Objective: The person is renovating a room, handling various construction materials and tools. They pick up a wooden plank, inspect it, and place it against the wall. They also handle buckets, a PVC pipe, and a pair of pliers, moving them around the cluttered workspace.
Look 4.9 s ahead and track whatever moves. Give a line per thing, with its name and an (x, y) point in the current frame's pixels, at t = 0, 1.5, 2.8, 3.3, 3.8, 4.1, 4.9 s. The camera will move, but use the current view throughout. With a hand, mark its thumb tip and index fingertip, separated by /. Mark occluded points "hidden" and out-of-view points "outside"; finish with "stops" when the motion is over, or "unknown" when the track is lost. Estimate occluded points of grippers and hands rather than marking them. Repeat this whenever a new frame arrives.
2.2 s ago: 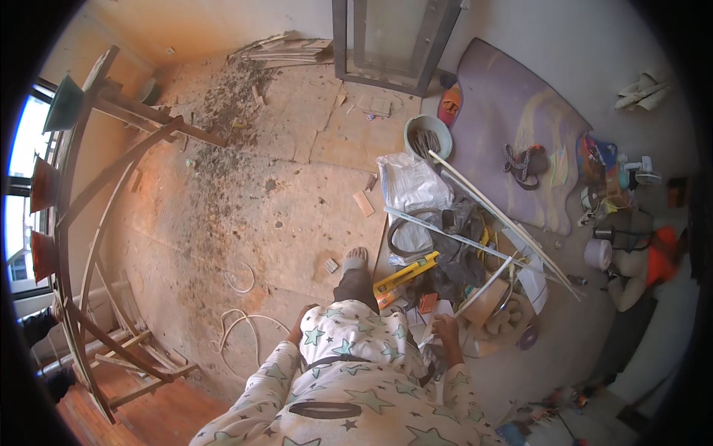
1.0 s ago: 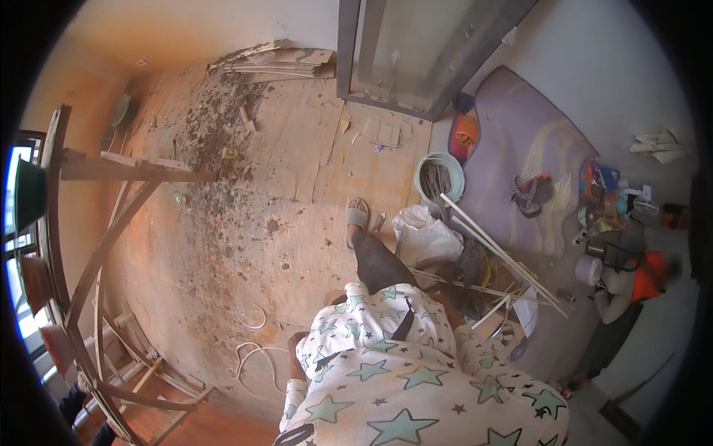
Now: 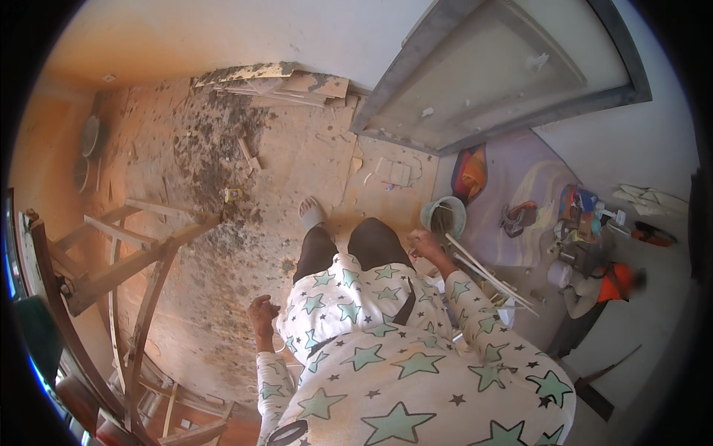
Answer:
left hand: (269, 303)/(270, 297) (257, 229)/(260, 229) (246, 209)/(249, 211) (284, 167)/(275, 168) (307, 170)/(285, 178) (304, 173)/(286, 180) (300, 175)/(284, 182)
right hand: (413, 242)/(408, 237) (410, 196)/(405, 194) (390, 171)/(387, 170) (339, 119)/(335, 120) (311, 91)/(311, 93) (307, 80)/(309, 84) (303, 76)/(302, 79)

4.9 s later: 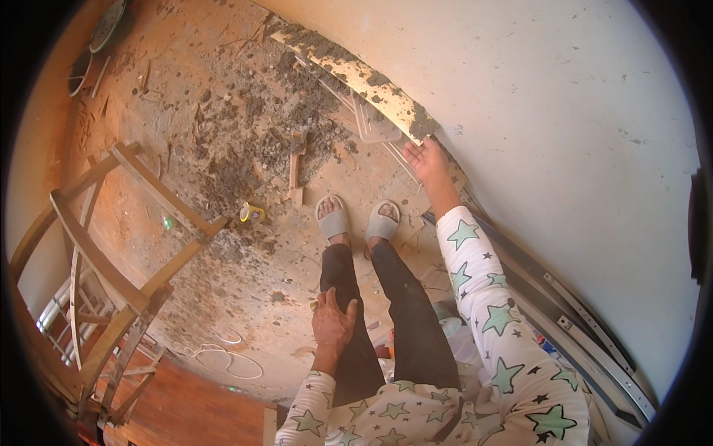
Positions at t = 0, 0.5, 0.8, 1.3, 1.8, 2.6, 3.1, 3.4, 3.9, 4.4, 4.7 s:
mortar-splattered wooden plank: (361, 78) (355, 77) (349, 77) (329, 85) (325, 81) (298, 95) (289, 104) (284, 109) stops
right hand: (424, 139)/(418, 139) (403, 130)/(402, 126) (391, 132)/(390, 128) (347, 148)/(348, 138) (366, 122)/(348, 125) (350, 174)/(351, 153) (334, 173)/(334, 139) (325, 152)/(324, 150) (332, 138)/(316, 148) (324, 145)/(303, 156) (348, 125)/(301, 141)

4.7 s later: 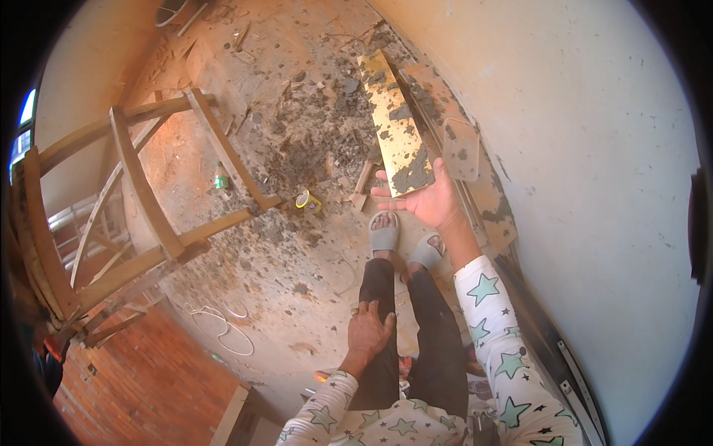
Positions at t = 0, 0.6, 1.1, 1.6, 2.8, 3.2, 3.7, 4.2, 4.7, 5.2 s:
mortar-splattered wooden plank: (394, 120) (388, 123) (380, 98) (366, 95) (285, 131) (324, 124) (376, 146) (435, 207) (441, 216) (433, 216)
right hand: (444, 156)/(393, 154) (423, 151)/(381, 154) (393, 192)/(399, 155) (395, 187)/(403, 147) (323, 190)/(326, 172) (362, 203)/(368, 170) (411, 233)/(417, 199) (448, 305)/(463, 272) (451, 303)/(468, 275) (442, 304)/(460, 274)

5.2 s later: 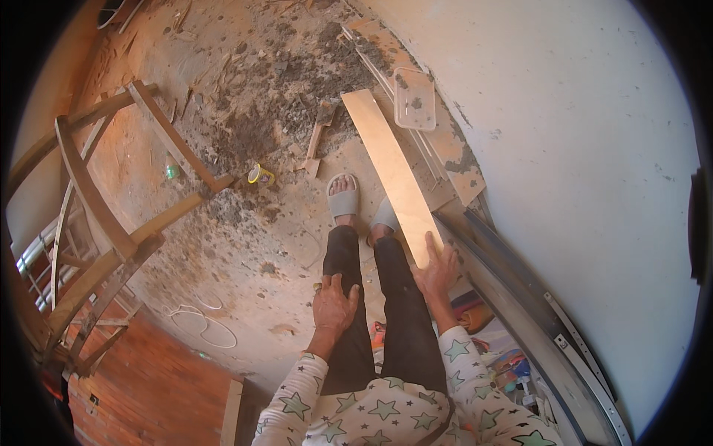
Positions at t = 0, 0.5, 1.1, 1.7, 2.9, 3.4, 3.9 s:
mortar-splattered wooden plank: (393, 172) (396, 162) (395, 155) (395, 126) (391, 109) (371, 115) (374, 115)
right hand: (415, 265)/(430, 231) (419, 254)/(433, 220) (416, 245)/(430, 211) (406, 249)/(420, 212) (388, 220)/(405, 187) (376, 218)/(385, 183) (385, 216)/(398, 180)

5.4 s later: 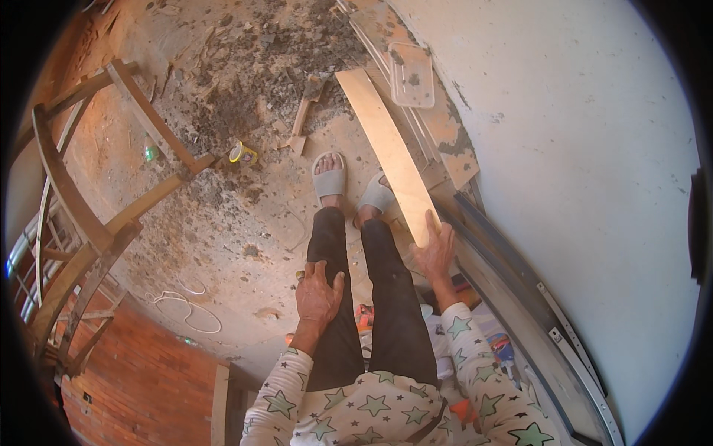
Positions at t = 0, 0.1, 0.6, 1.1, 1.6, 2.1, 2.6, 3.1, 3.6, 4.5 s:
mortar-splattered wooden plank: (390, 151) (389, 149) (393, 149) (395, 150) (385, 136) (388, 149) (394, 148) (387, 144) (383, 141) (370, 122)
right hand: (416, 247)/(430, 212) (417, 244)/(430, 210) (418, 240)/(432, 206) (422, 239)/(435, 204) (416, 225)/(426, 191) (423, 243)/(433, 208) (421, 242)/(433, 209) (412, 236)/(425, 203) (405, 235)/(419, 202) (386, 216)/(398, 180)

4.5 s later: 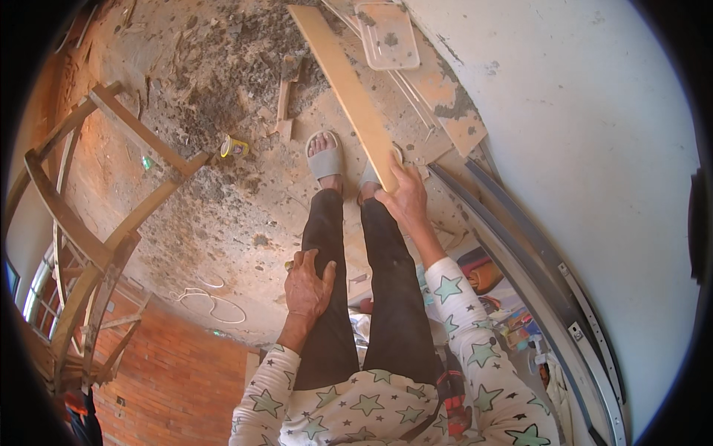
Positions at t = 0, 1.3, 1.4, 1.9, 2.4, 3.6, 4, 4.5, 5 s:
mortar-splattered wooden plank: (351, 94) (345, 111) (358, 111) (337, 100) (302, 116) (302, 112) (329, 124) (338, 117) (339, 95)
right hand: (383, 194)/(391, 153) (388, 218)/(395, 176) (392, 217)/(401, 177) (380, 203)/(388, 162) (359, 205)/(359, 164) (363, 209)/(363, 166) (381, 222)/(385, 180) (385, 226)/(390, 182) (407, 213)/(411, 169)

